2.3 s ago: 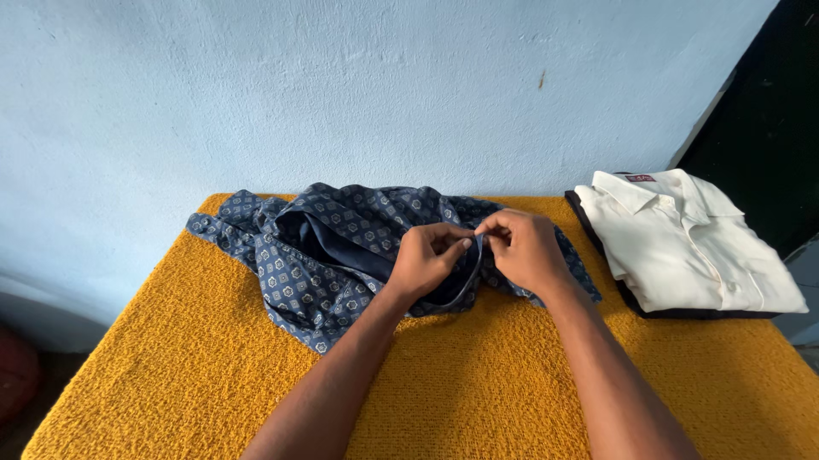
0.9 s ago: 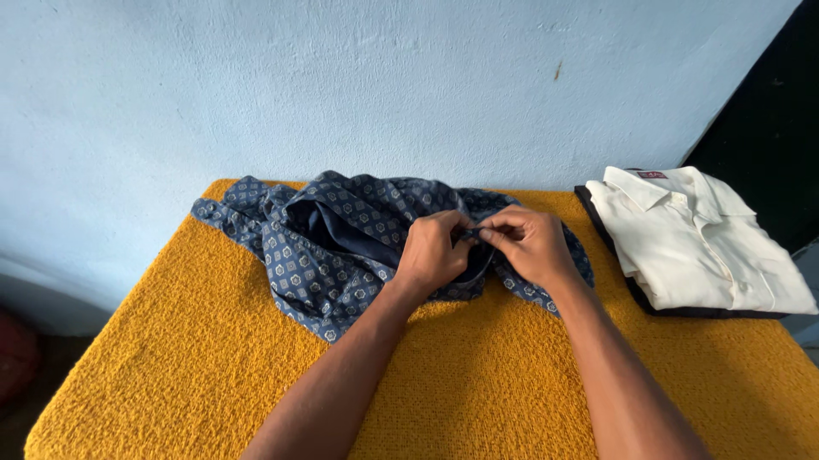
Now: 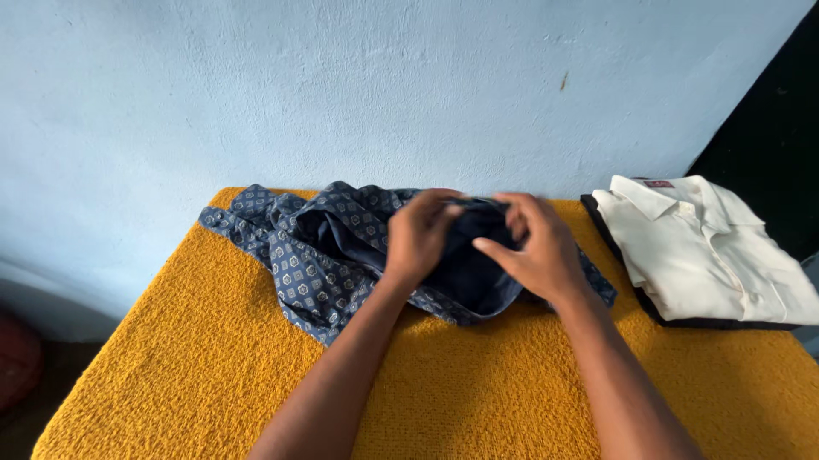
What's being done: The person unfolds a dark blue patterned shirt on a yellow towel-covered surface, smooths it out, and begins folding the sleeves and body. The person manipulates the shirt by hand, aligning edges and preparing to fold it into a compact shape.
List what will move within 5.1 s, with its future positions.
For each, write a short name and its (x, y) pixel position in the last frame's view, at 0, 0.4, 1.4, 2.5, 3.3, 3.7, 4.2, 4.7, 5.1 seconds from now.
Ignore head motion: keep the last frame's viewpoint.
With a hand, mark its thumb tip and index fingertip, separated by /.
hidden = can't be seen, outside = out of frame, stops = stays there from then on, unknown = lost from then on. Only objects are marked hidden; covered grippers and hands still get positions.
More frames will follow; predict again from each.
dark blue patterned shirt: (377, 253) (372, 246) (446, 269) (441, 275) (429, 262) (429, 265) (420, 257) (443, 272) (443, 271)
left hand: (457, 210)/(458, 198) (453, 240)/(469, 191) (442, 239)/(441, 217) (463, 219)/(451, 212) (551, 373)/(560, 333) (509, 369)/(522, 314) (596, 277)/(599, 256) (451, 237)/(452, 219) (435, 226)/(430, 220)
right hand: (488, 247)/(502, 205) (519, 214)/(524, 205) (473, 235)/(467, 226) (456, 244)/(458, 233) (453, 244)/(457, 236) (452, 247)/(456, 238) (456, 242)/(454, 233) (453, 243)/(460, 233) (445, 237)/(455, 229)

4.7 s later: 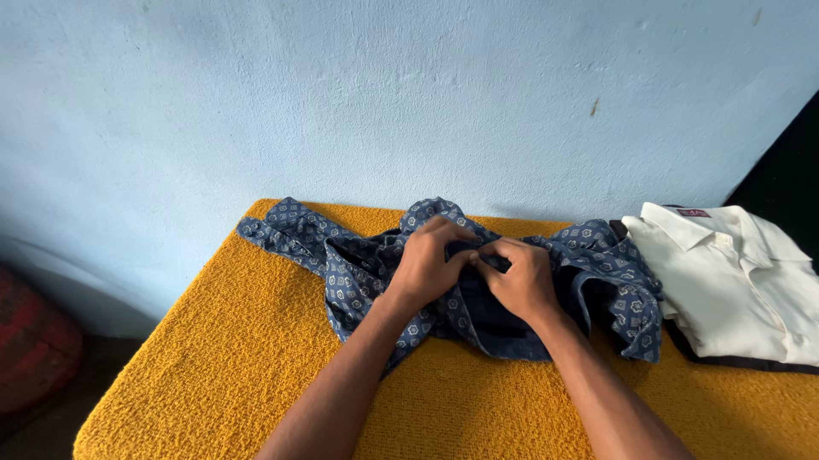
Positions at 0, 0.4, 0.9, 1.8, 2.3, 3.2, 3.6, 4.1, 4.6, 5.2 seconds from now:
dark blue patterned shirt: (463, 287) (463, 287) (454, 285) (449, 282) (475, 259) (470, 272) (481, 255) (459, 259) (485, 226) (486, 275)
left hand: (472, 254)/(474, 236) (456, 242)/(452, 236) (448, 238)/(448, 230) (447, 247)/(450, 238) (304, 187)/(298, 184) (390, 228)/(396, 213) (463, 288)/(451, 268) (408, 235)/(412, 200) (432, 165)/(453, 130) (390, 286)/(403, 257)
right hand: (474, 259)/(481, 250) (466, 254)/(476, 246) (464, 256)/(467, 245) (459, 254)/(465, 247) (723, 201)/(713, 209) (579, 200)/(587, 195) (522, 313)/(513, 288) (527, 243)/(537, 220) (620, 174)/(591, 145) (553, 282)/(555, 273)

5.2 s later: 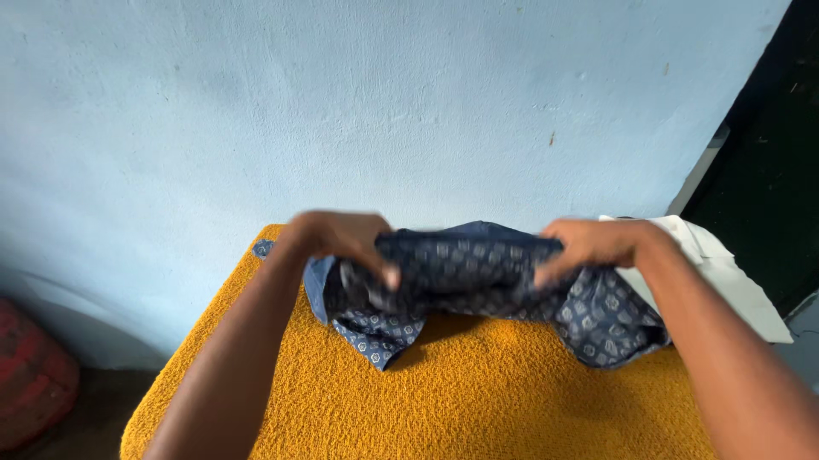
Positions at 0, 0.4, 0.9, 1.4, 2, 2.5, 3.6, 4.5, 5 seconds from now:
dark blue patterned shirt: (473, 271) (476, 281) (463, 224) (479, 244) (490, 243) (453, 185) (435, 305) (449, 286) (452, 282)
left hand: (393, 281)/(402, 261) (382, 276)/(385, 249) (376, 226)/(385, 208) (364, 215)/(373, 216) (354, 234)/(369, 228) (343, 216)/(362, 201) (465, 407)/(463, 352) (312, 291)/(326, 270) (396, 335)/(395, 326)
right hand: (529, 273)/(532, 269) (544, 278)/(508, 274) (553, 224)/(552, 202) (591, 203)/(561, 211) (584, 224)/(567, 217) (578, 236)/(554, 216) (471, 297)/(455, 247) (573, 271)/(590, 242) (529, 301)/(525, 286)

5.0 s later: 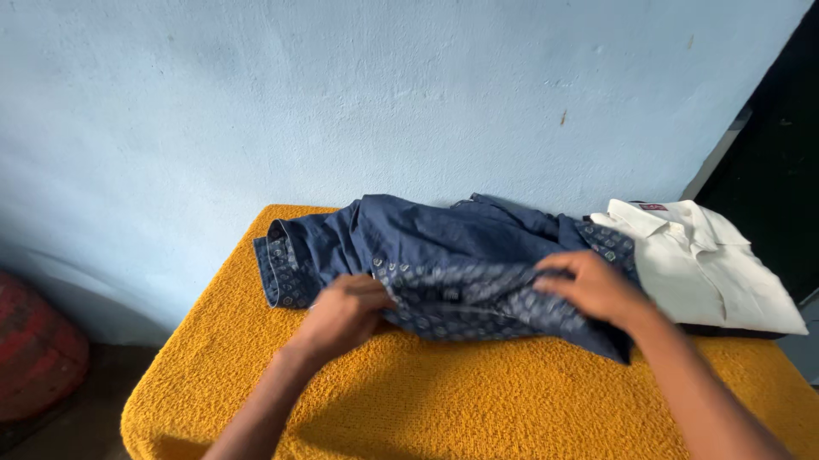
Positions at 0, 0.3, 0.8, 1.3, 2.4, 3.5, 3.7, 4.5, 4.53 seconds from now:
dark blue patterned shirt: (454, 266) (448, 269) (439, 253) (441, 264) (380, 258) (428, 234) (439, 284) (419, 284) (418, 287)
left hand: (396, 320)/(395, 311) (337, 291)/(359, 286) (369, 234)/(359, 239) (416, 317)/(423, 242) (205, 175)/(231, 181) (238, 151)/(258, 164) (198, 211)/(213, 222) (193, 285)/(177, 255) (206, 281)/(193, 253)
right hand: (533, 287)/(530, 270) (524, 281)/(524, 275) (504, 295)/(502, 262) (530, 248)/(518, 250) (546, 259)/(526, 222) (626, 304)/(608, 289) (642, 324)/(610, 302) (575, 281)/(595, 250) (571, 275)/(590, 247)

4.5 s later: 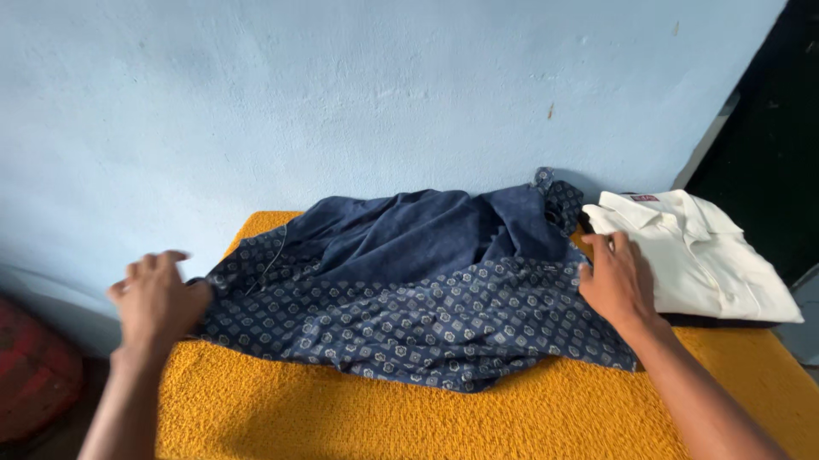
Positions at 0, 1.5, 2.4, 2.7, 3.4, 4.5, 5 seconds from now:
dark blue patterned shirt: (416, 287) (408, 303) (422, 302) (414, 301) (407, 293) (419, 296) (421, 300)
left hand: (200, 289)/(186, 260) (325, 229)/(310, 214) (326, 243)/(323, 227) (333, 244)/(326, 231) (306, 210)/(312, 202) (351, 294)/(325, 280) (326, 319)/(304, 296)
right hand: (572, 271)/(590, 241) (483, 218)/(482, 213) (560, 211)/(551, 188) (476, 198)/(455, 191) (431, 228)/(437, 215) (551, 296)/(558, 275) (576, 297)/(582, 281)

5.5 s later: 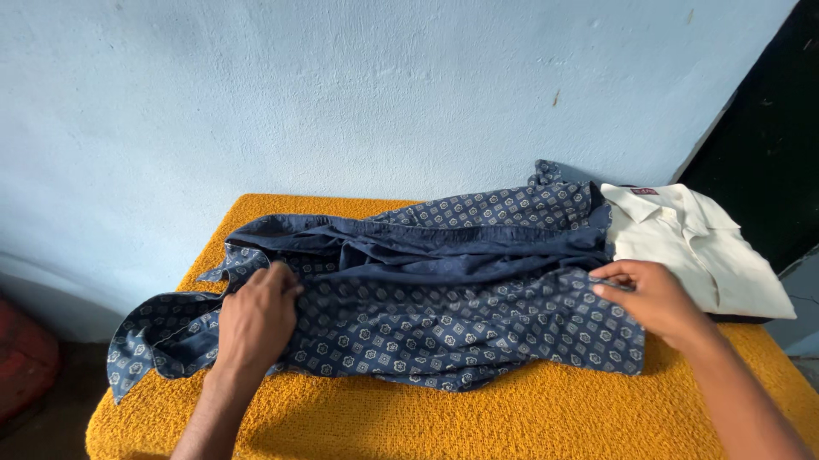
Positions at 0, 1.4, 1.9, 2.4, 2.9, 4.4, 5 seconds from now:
dark blue patterned shirt: (416, 291) (437, 312) (400, 288) (402, 278) (398, 297) (399, 289) (402, 291)
left hand: (297, 286)/(286, 286) (460, 281)/(466, 276) (501, 286)/(490, 272) (483, 291)/(489, 276) (486, 267)/(486, 247) (493, 262)/(491, 240) (495, 271)/(500, 255)
right hand: (591, 293)/(588, 279) (542, 284)/(542, 273) (538, 270)/(541, 259) (534, 301)/(536, 292) (530, 274)/(533, 272) (504, 266)/(507, 264) (511, 278)/(515, 266)

